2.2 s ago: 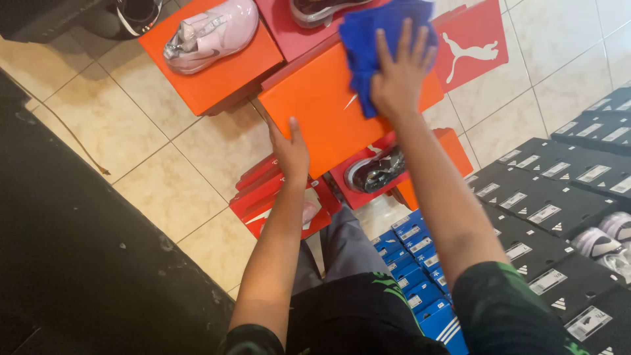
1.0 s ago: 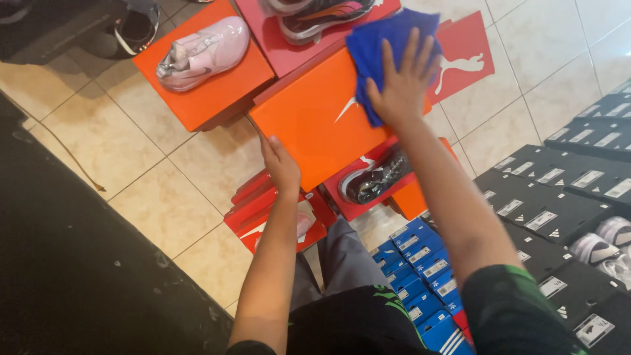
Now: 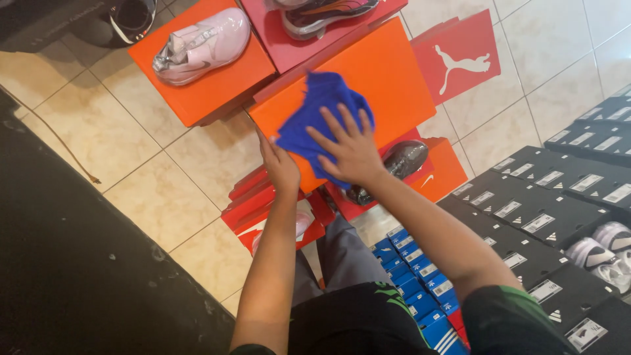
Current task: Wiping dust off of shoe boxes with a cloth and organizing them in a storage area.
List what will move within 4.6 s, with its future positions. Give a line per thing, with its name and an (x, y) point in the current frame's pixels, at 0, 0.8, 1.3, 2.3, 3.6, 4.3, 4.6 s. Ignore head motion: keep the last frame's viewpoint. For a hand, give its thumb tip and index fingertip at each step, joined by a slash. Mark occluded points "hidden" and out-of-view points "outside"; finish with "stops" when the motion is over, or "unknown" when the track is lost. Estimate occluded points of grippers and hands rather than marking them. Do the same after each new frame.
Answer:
blue cloth: (325, 123) (363, 108) (285, 124) (392, 85) (422, 79) (424, 81) (393, 31)
left hand: (269, 140)/(255, 126) (272, 133)/(257, 120) (239, 152)/(262, 124) (273, 125)/(247, 120) (285, 119)/(252, 114) (282, 119)/(251, 115) (279, 120)/(250, 115)
right hand: (316, 155)/(307, 128) (350, 142)/(344, 113) (281, 160)/(266, 133) (372, 112)/(380, 79) (411, 76)/(407, 65) (419, 72)/(411, 71) (388, 8)/(381, 17)

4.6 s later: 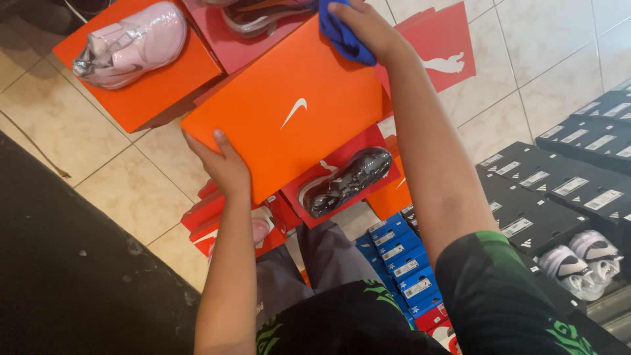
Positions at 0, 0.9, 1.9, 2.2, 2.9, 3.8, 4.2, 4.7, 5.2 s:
blue cloth: (342, 32) (298, 165) (370, 117) (294, 171) (302, 173) (311, 165) (334, 153) (331, 154) (275, 206)
left hand: (213, 133)/(183, 126) (221, 128)/(181, 125) (223, 127)/(180, 126) (223, 126)/(180, 125) (223, 129)/(183, 127) stops
right hand: (332, 6)/(329, 15) (304, 150)/(314, 147) (376, 96)/(379, 94) (289, 151)/(298, 149) (302, 140)/(298, 159) (314, 145)/(318, 152) (346, 132)/(341, 119) (343, 134)/(337, 134) (268, 184)/(274, 184)

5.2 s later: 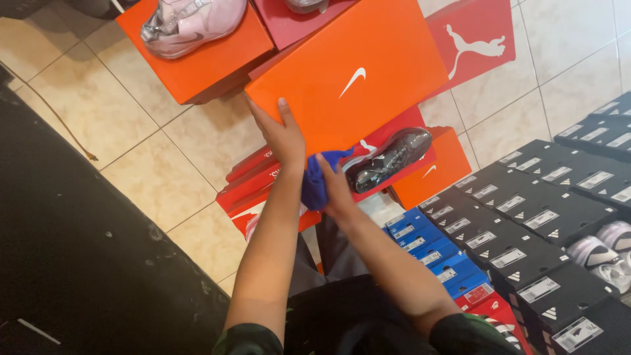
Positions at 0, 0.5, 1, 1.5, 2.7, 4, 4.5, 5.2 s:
blue cloth: (319, 177) (328, 106) (308, 96) (268, 102) (263, 97) (262, 96) (295, 146) (255, 77)
left hand: (282, 97)/(245, 94) (276, 106)/(250, 95) (365, 125)/(353, 88) (272, 97)/(239, 90) (262, 87)/(244, 77) (260, 82)/(241, 76) (281, 138)/(281, 133) (259, 41)/(264, 63)
right hand: (315, 154)/(318, 157) (314, 162)/(324, 95) (374, 66)/(370, 33) (332, 87)/(352, 37) (336, 88)/(357, 37) (334, 88)/(355, 36) (334, 88)/(353, 37) (329, 87)/(349, 37)

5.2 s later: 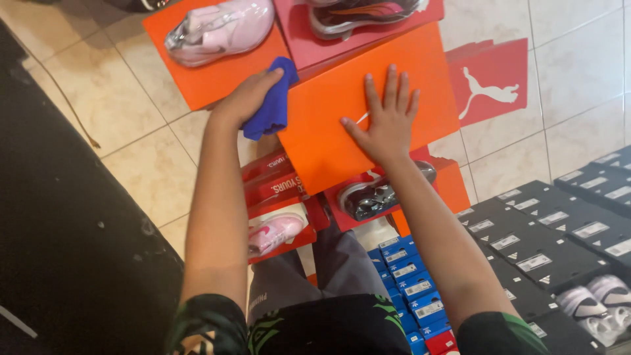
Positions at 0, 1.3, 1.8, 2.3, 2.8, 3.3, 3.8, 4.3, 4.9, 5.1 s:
blue cloth: (271, 101) (314, 88) (393, 56) (377, 64) (298, 92) (414, 45) (316, 88) (339, 68) (357, 111) (370, 104)
orange Nike shoe box with hinged lid: (360, 110) (376, 107) (371, 107) (367, 110) (374, 109) (368, 110) stops
left hand: (280, 69)/(281, 87) (335, 55)/(322, 76) (423, 20)/(410, 30) (415, 30)/(400, 37) (328, 69)/(312, 74) (443, 19)/(428, 8) (345, 55)/(336, 68) (375, 62)/(365, 31) (398, 136)/(401, 105) (330, 105)/(333, 80)
right hand: (342, 118)/(367, 74) (338, 123)/(363, 79) (345, 123)/(366, 85) (340, 125)/(364, 85) (343, 120)/(371, 78) (351, 120)/(369, 83) (342, 118)/(370, 77) (343, 116)/(371, 75) (423, 107)/(420, 74) (374, 128)/(378, 101)

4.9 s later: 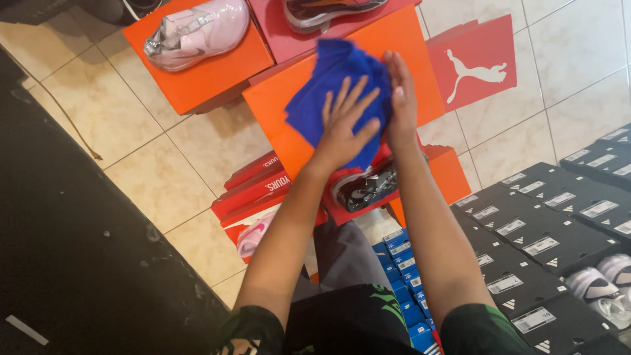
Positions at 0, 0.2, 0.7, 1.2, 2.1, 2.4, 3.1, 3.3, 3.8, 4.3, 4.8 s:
blue cloth: (335, 101) (345, 92) (413, 58) (443, 100) (534, 149) (523, 194) (431, 305) (397, 237) (363, 203) (344, 216) (334, 217)
orange Nike shoe box with hinged lid: (343, 97) (343, 97) (342, 97) (345, 97) (381, 148) (382, 168) (368, 157) (373, 156) (375, 170) (377, 173) (373, 166)
white tissue paper sheet: hidden hidden hidden hidden (383, 166) (383, 166) (388, 198) (376, 157) (349, 121) stops
left hand: (379, 122)/(379, 90) (306, 96)/(307, 71) (301, 100)/(281, 75) (286, 103)/(260, 77) (331, 260)/(339, 237) (353, 286)/(341, 278) (329, 234)/(331, 215) (324, 238)/(315, 210) (314, 243)/(301, 223) (316, 250)/(303, 230) (309, 244)/(299, 225)
right hand: (398, 90)/(394, 57) (352, 116)/(353, 88) (412, 55)/(430, 30) (434, 102)/(438, 85) (534, 162)/(541, 151) (535, 198)/(536, 192) (444, 318)/(437, 298) (402, 238)/(388, 216) (381, 236)/(359, 214) (361, 248)/(338, 237) (337, 256)/(320, 238)

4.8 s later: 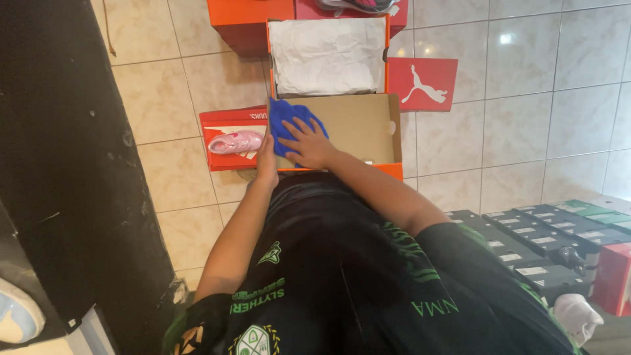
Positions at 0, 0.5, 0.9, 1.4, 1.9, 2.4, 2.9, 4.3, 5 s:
blue cloth: (294, 128) (309, 110) (367, 113) (323, 124) (298, 128) (306, 114) (365, 114) (299, 125) (299, 136)
right hand: (286, 156)/(278, 142) (297, 129)/(293, 106) (351, 124)/(359, 101) (311, 145)/(310, 121) (285, 154)/(279, 131) (293, 130)/(288, 110) (350, 129)/(351, 106) (290, 148)/(280, 130) (291, 159)/(281, 145)

